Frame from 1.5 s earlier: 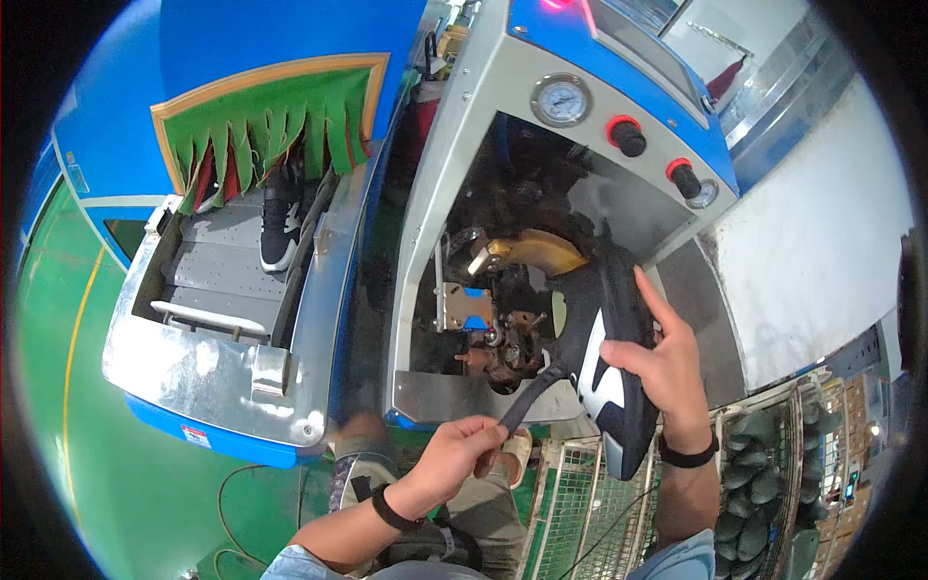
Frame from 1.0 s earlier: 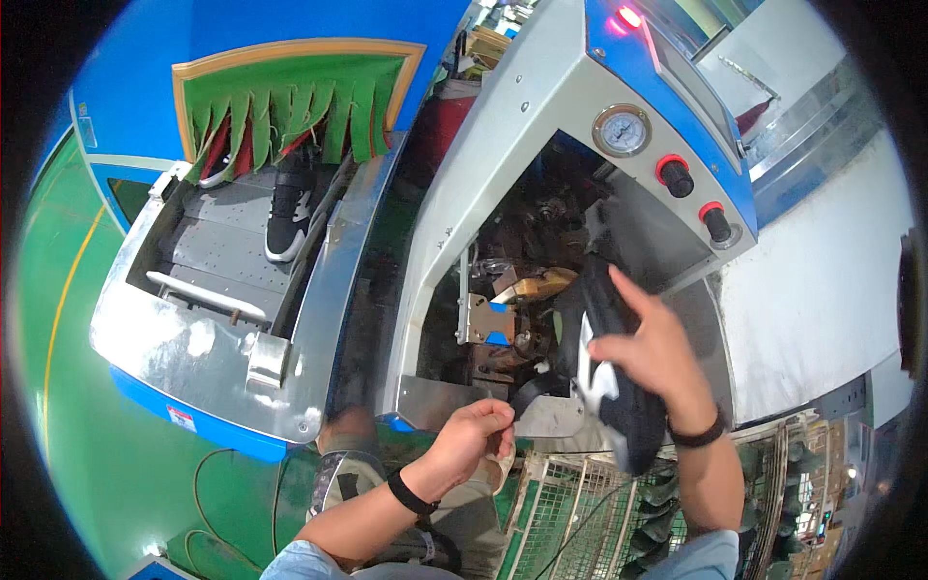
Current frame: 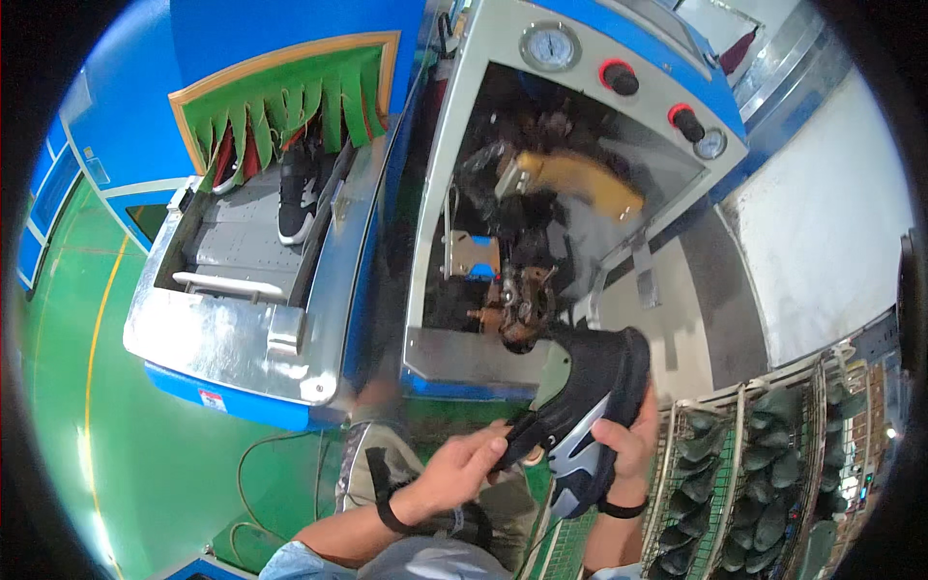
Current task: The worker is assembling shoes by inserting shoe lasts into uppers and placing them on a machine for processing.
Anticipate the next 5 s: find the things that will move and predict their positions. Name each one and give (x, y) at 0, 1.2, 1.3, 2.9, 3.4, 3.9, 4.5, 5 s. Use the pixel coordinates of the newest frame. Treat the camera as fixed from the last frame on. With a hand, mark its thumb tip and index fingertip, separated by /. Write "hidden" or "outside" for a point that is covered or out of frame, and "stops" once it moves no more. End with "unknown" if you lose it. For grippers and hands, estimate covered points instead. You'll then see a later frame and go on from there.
black and white sneaker: (587, 406) (590, 288) (592, 284) (491, 484) (472, 500) outside hidden hidden
green shoe last: (551, 370) hidden hidden outside hidden hidden hidden hidden
left hand: (507, 446)/(514, 431) (523, 345)/(540, 358) (523, 355)/(539, 364) (475, 505)/(474, 496) (465, 525)/(451, 499) outside unknown
right hand: (596, 422)/(620, 356) (577, 246)/(622, 173) (579, 245)/(626, 173) outside outside (540, 420)/(536, 409) (410, 402)/(408, 396) (397, 469)/(397, 452)

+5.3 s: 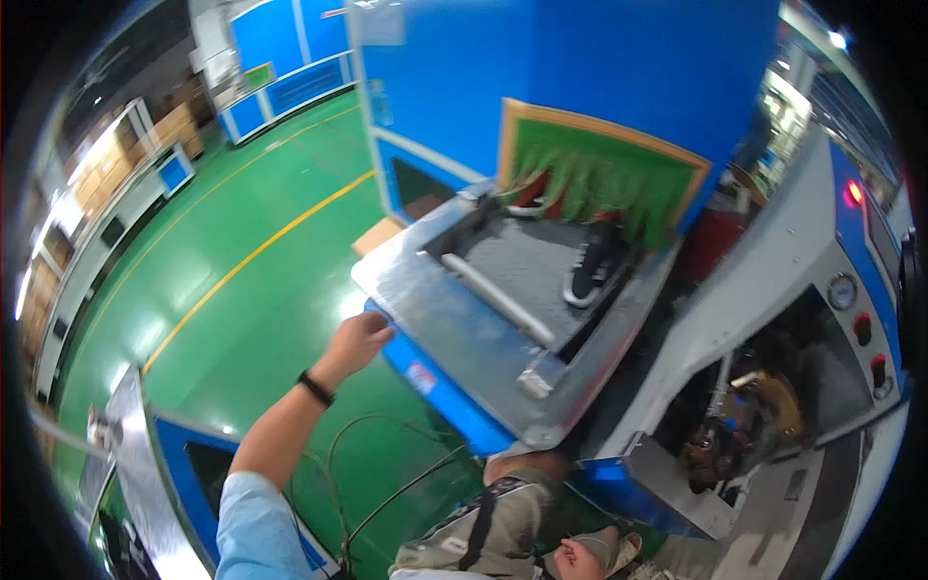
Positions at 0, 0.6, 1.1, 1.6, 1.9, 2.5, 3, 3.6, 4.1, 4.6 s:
black and white sneaker: (592, 267) (577, 266) (622, 546) (709, 570) (776, 490) (764, 475) (758, 517) outside outside (486, 365)
green shoe last: hidden hidden (614, 507) (722, 522) (766, 445) (772, 446) (778, 447) (756, 491) outside hidden
left hand: (390, 331)/(385, 326) (574, 275)/(559, 267) (598, 564)/(598, 523) (646, 514)/(637, 538) (619, 523)/(613, 539) (603, 525)/(593, 536) (655, 551)/(652, 553) outside/(584, 574) outside/(547, 562) (389, 337)/(410, 330)
right hand: (559, 552)/(565, 541) (565, 570)/(565, 560) (611, 579)/(662, 526) outside/(748, 532) (785, 485)/(815, 434) (774, 434)/(807, 400) (733, 532)/(806, 496) (771, 497)/(757, 469) outside outside

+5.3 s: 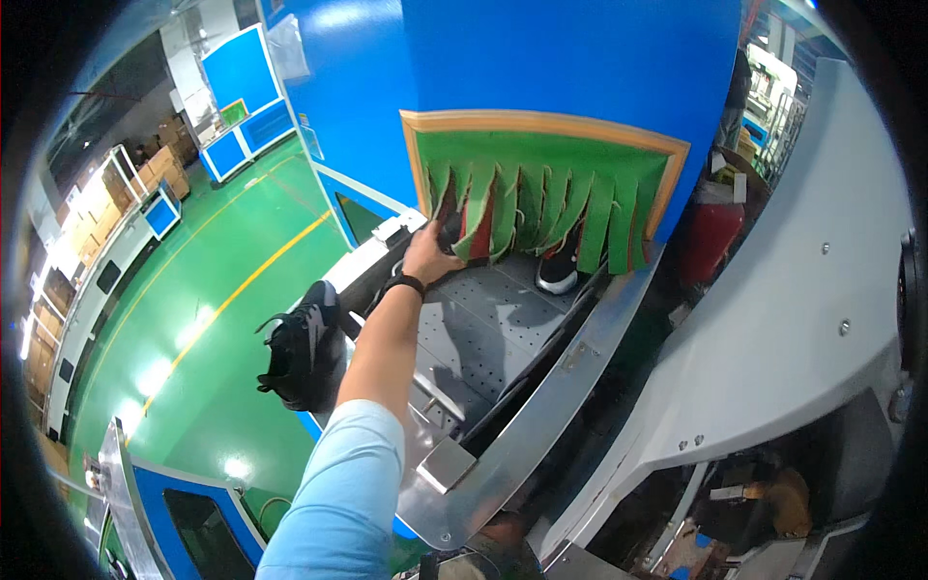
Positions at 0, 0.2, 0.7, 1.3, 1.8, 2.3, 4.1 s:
black and white sneaker: (448, 236) (458, 252) outside hidden outside (755, 579) outside
left hand: (460, 262)/(436, 225) (474, 272)/(453, 239) outside outside outside outside outside

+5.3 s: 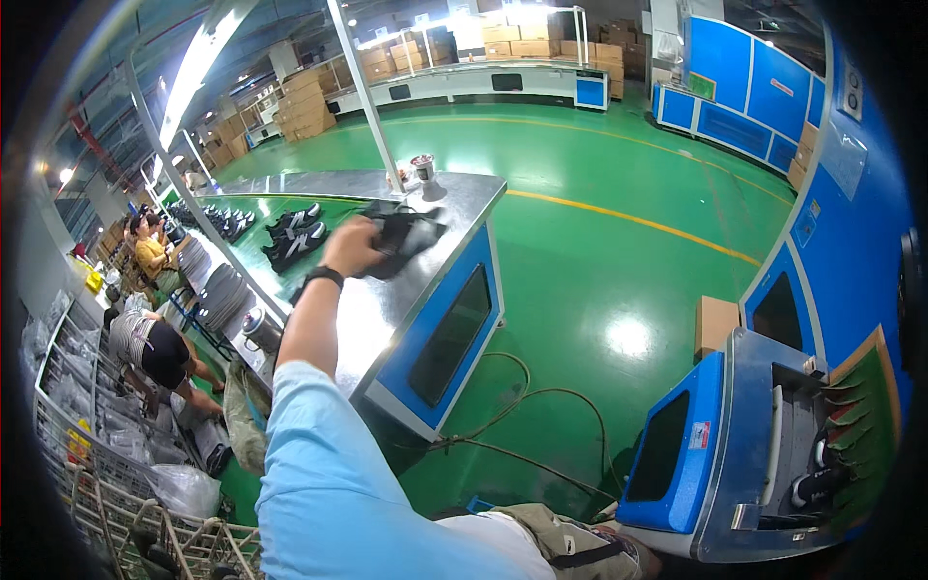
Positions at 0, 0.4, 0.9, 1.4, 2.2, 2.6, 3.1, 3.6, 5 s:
black and white sneaker: (821, 488) (821, 488) (817, 482) outside hidden hidden hidden hidden hidden
left hand: (379, 250)/(375, 239) (631, 297)/(629, 289) (812, 495)/(816, 472) outside outside outside outside unknown

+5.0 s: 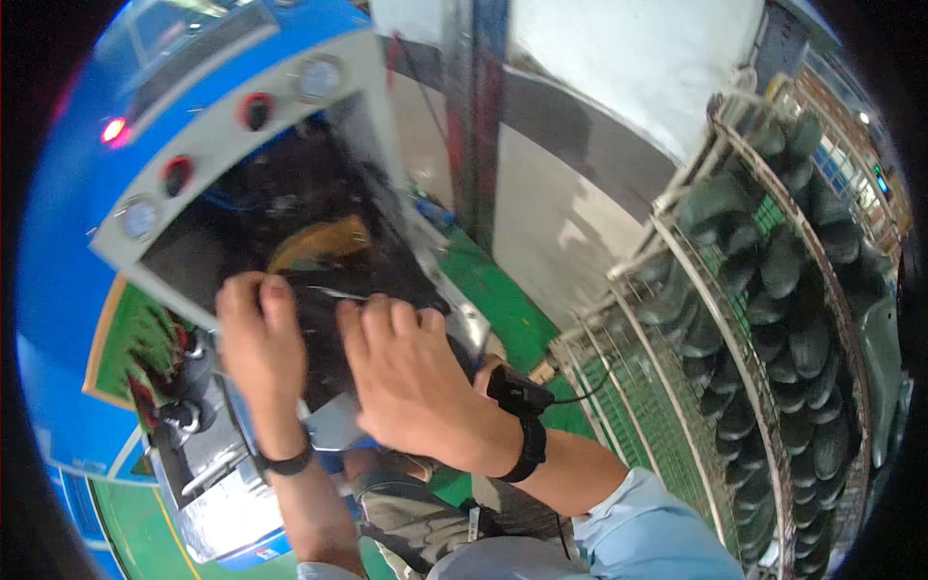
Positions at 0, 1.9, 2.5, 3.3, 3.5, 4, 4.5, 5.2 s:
black and white sneaker: (326, 333) (280, 541) (195, 534) stops
black and white sneaker: (180, 415) (180, 415) (176, 414) (171, 414) (167, 433) (336, 474) (453, 506) (448, 469)
green shoe last: hidden hidden hidden hidden hidden (290, 440) (402, 480) (403, 444)
left hand: (273, 284)/(263, 282) (373, 524)/(359, 494) (202, 554)/(184, 557) (199, 411)/(189, 433) (188, 426)/(189, 442) (392, 542)/(361, 505) (440, 521)/(438, 497) (417, 524)/(423, 456)
right hand: (365, 377)/(361, 302) (544, 460)/(559, 397) (651, 395)/(662, 393) (509, 410)/(510, 404) (513, 433)/(509, 432) (359, 504)/(353, 419) (460, 454)/(429, 452) (469, 432)/(427, 461)

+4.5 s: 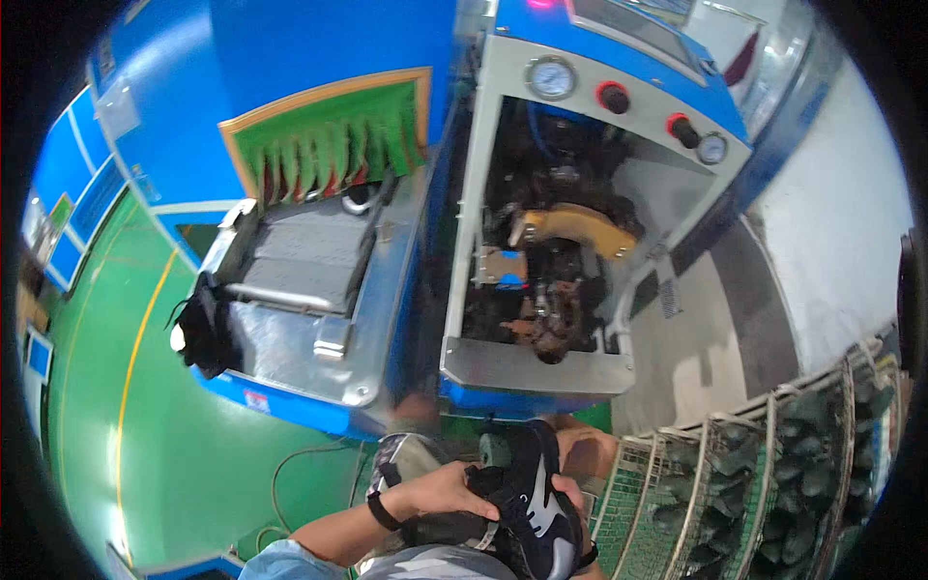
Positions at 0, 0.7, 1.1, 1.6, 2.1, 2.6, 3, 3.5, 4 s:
black and white sneaker: (534, 500) (547, 449) (606, 420) (623, 309) (606, 300) (622, 304) (623, 319) (530, 490) (507, 479)
green shoe last: (494, 451) (535, 426) (591, 374) hidden hidden hidden hidden (605, 323) (612, 322)
left hand: (503, 505)/(503, 485) (540, 495)/(558, 446) (532, 529)/(508, 526) (558, 368)/(557, 390) (535, 350)/(544, 364) (529, 405)/(530, 410) (680, 249)/(655, 235) (519, 424)/(553, 441) (495, 487)/(469, 466)
right hand: (587, 463)/(553, 446) (593, 452)/(537, 451) (646, 429)/(627, 382) (611, 287)/(627, 230) (606, 273)/(627, 217) (611, 306)/(674, 263) (610, 297)/(647, 278) (548, 522)/(573, 470) (627, 333)/(599, 314)

